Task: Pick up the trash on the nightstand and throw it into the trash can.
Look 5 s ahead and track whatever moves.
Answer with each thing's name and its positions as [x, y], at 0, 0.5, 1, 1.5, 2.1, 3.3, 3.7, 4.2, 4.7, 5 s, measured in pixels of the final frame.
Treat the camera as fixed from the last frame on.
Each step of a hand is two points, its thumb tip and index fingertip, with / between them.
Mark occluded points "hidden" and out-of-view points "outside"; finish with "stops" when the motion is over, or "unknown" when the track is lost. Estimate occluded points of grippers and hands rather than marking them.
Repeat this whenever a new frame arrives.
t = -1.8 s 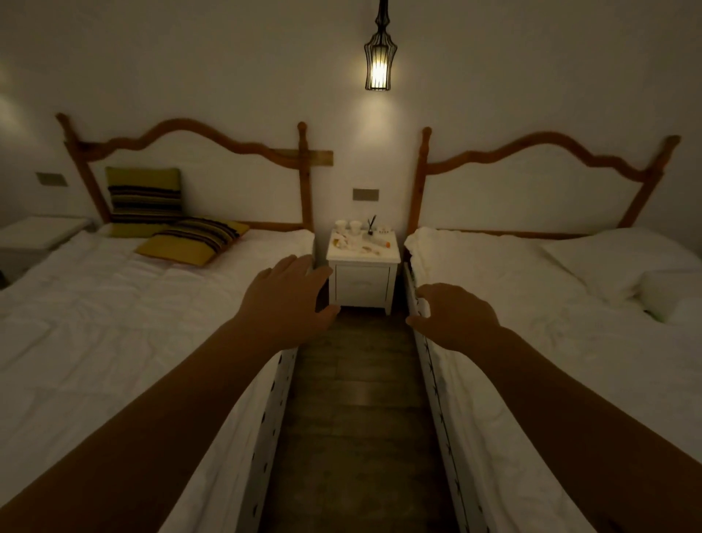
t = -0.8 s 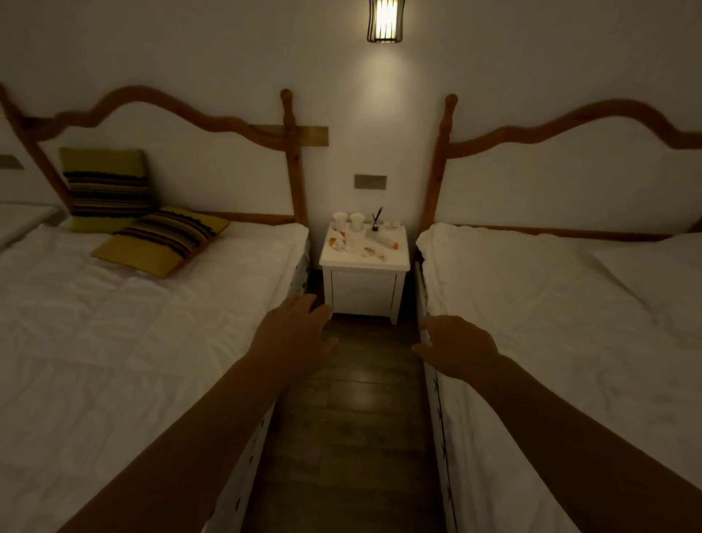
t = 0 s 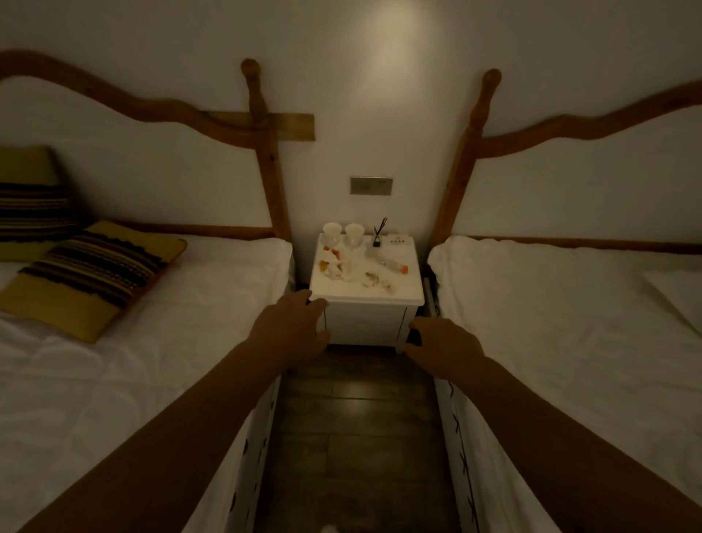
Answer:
orange wrapper and crumpled tissue: [333, 265] [333, 265] [333, 265] [333, 265] [349, 261] [291, 171] [229, 144] [176, 235] outside outside
clear plastic bottle: [391, 264] [391, 264] [391, 264] [391, 264] [374, 257] [321, 155] [270, 127] [210, 186] [105, 443] outside
left hand: [332, 329]/[324, 295] [355, 256]/[346, 238] [351, 250]/[342, 237] [357, 268]/[342, 249] [351, 273]/[351, 255] [295, 182]/[291, 158] [235, 155]/[227, 123] [216, 246]/[174, 204] [191, 519]/outside outside
right hand: [403, 344]/[407, 329] [399, 262]/[403, 253] [383, 255]/[386, 251] [379, 267]/[379, 251] [386, 269]/[380, 252] [330, 173]/[329, 147] [287, 148]/[276, 118] [234, 201]/[204, 176] [161, 414]/[75, 420] outside

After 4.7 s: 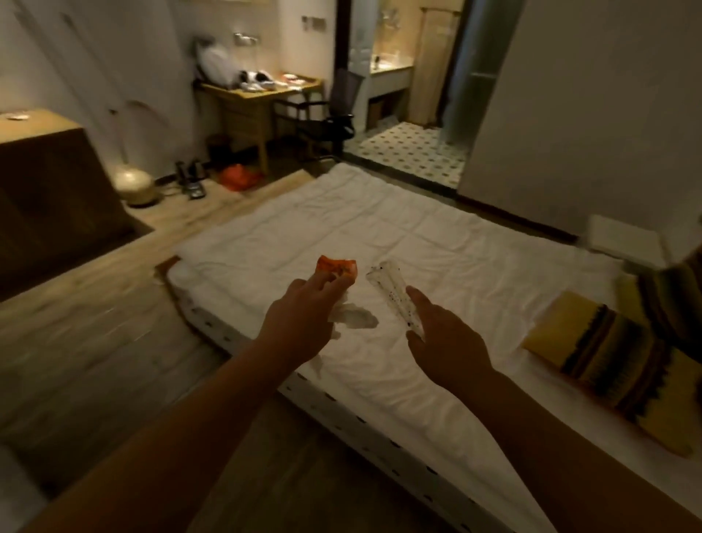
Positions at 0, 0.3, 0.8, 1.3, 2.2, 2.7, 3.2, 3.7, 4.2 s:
orange wrapper and crumpled tissue: [342, 291] [201, 267] [34, 253] outside outside [49, 125] [92, 122] [143, 194] [166, 237]
clear plastic bottle: [395, 295] [270, 268] [120, 246] [65, 205] [61, 173] [115, 162] [148, 164] [176, 232] [190, 269]
left hand: [339, 335]/[352, 276] [205, 301]/[212, 249] [57, 283]/[45, 241] outside outside/[0, 144] [64, 152]/[74, 133] [109, 151]/[124, 140] [155, 219]/[167, 213] [173, 262]/[186, 255]
right hand: [407, 330]/[414, 283] [275, 296]/[276, 252] [130, 259]/[121, 226] [80, 215]/[65, 186] [52, 177]/[54, 160] [99, 162]/[105, 147] [121, 159]/[134, 149] [156, 221]/[171, 221] [173, 257]/[187, 261]

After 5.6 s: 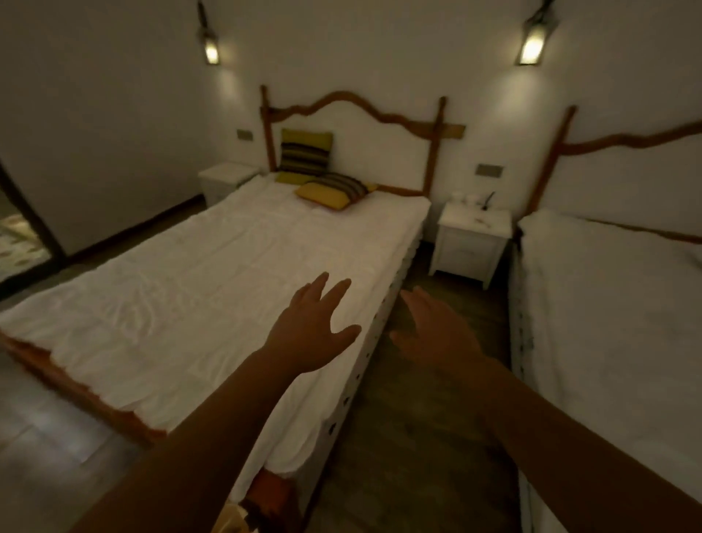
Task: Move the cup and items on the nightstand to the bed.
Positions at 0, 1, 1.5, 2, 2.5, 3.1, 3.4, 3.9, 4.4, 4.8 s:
white cup: [457, 198] [457, 198] [457, 198] [457, 198] [457, 198] [457, 198] [457, 198] [457, 199] [441, 196] [408, 194]
white cup: [472, 200] [472, 200] [472, 200] [472, 200] [472, 200] [472, 200] [472, 200] [469, 200] [455, 195] [419, 191]
left hand: [359, 325]/[345, 275] [482, 213]/[477, 184] [471, 175]/[469, 155] [485, 161]/[481, 145] [466, 160]/[463, 151] [465, 185]/[462, 180] [460, 200]/[458, 191] [461, 203]/[461, 195] [445, 199]/[443, 193] [414, 198]/[408, 190]
right hand: [386, 330]/[402, 288] [503, 231]/[518, 206] [489, 190]/[501, 174] [499, 169]/[506, 158] [476, 170]/[481, 165] [465, 189]/[470, 185] [463, 201]/[468, 195] [464, 203]/[468, 197] [451, 199]/[452, 192] [417, 196]/[415, 188]

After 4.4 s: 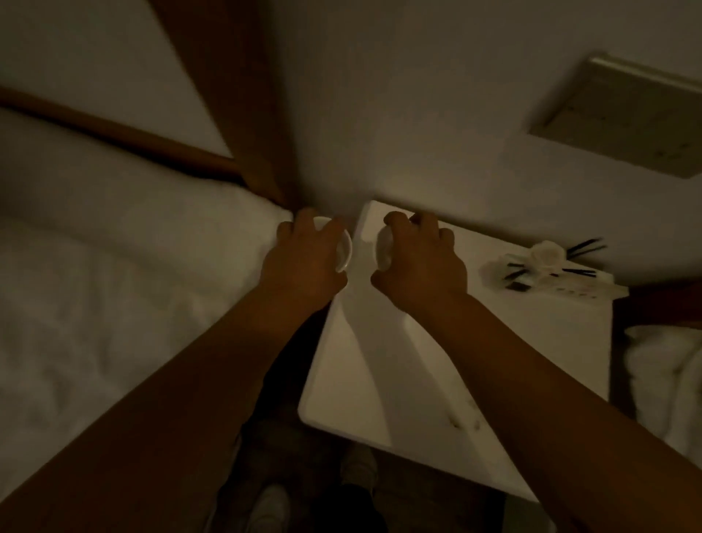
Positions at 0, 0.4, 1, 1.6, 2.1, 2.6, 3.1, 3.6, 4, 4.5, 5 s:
white cup: [328, 244] [78, 329] outside outside outside stops
white cup: [396, 247] [165, 284] outside outside outside stops
reed diffuser with white rose: [540, 265] [540, 265] [540, 265] [540, 265] [540, 265] [540, 265] [540, 265] [540, 265] [523, 266] [535, 265] [464, 272]
small white sign card: [581, 288] [581, 288] [581, 288] [581, 288] [581, 288] [581, 288] [581, 288] [581, 288] [581, 288] [554, 288] [509, 287]
left hand: [345, 271]/[341, 220] [124, 348]/[73, 289] outside outside outside outside [253, 385]/[206, 318] [519, 317]/[485, 258] [529, 295]/[509, 256] [528, 282]/[536, 267] [476, 279]/[471, 263]
right hand: [374, 276]/[388, 221] [152, 326]/[127, 257] outside outside outside outside [279, 369]/[298, 305] [570, 335]/[583, 307] [569, 306]/[586, 269] [567, 290]/[560, 276] [523, 287]/[518, 285]

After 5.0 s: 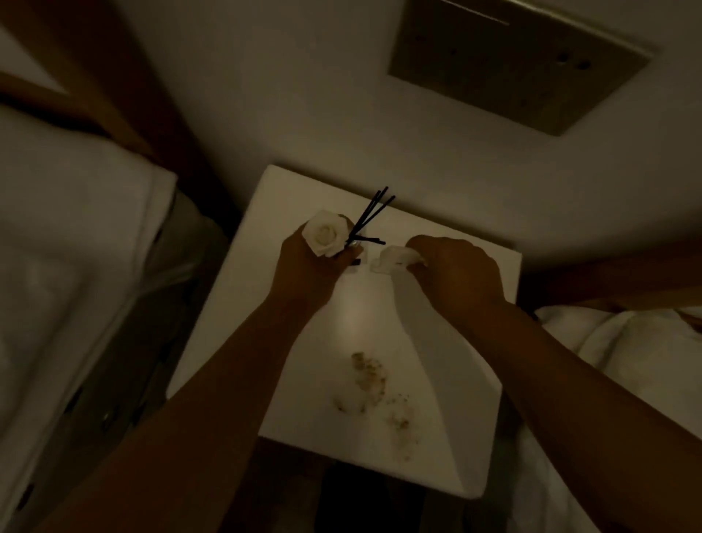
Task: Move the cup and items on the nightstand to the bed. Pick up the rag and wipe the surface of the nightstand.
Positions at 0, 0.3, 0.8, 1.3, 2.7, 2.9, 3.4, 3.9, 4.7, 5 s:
reed diffuser with white rose: [335, 238] [63, 306] outside outside outside outside hidden hidden hidden hidden
small white sign card: [399, 259] [185, 280] outside outside outside outside hidden hidden hidden hidden
left hand: [358, 249]/[351, 230] [128, 298]/[102, 271] outside outside unknown
right hand: [413, 260]/[411, 258] [212, 277]/[214, 277] outside outside unknown

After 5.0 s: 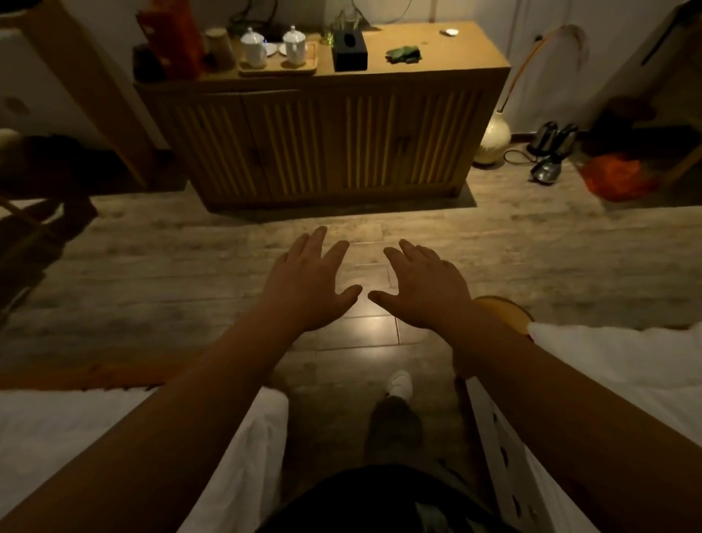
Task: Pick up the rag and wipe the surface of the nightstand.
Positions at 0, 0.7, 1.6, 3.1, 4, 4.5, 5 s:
green rag: [404, 54] [404, 54] [404, 54] [434, 33] [458, 159] [457, 285] [544, 514]
left hand: [359, 285]/[342, 235] [379, 110]/[370, 87] [397, 47]/[393, 43] [428, 34]/[433, 33] [466, 155]/[470, 165] [476, 279]/[474, 286] [581, 514]/[576, 524]
right hand: [368, 292]/[388, 243] [387, 119]/[394, 97] [408, 48]/[412, 47] [432, 40]/[441, 34] [447, 164]/[461, 161] [443, 285]/[453, 295] [523, 506]/outside

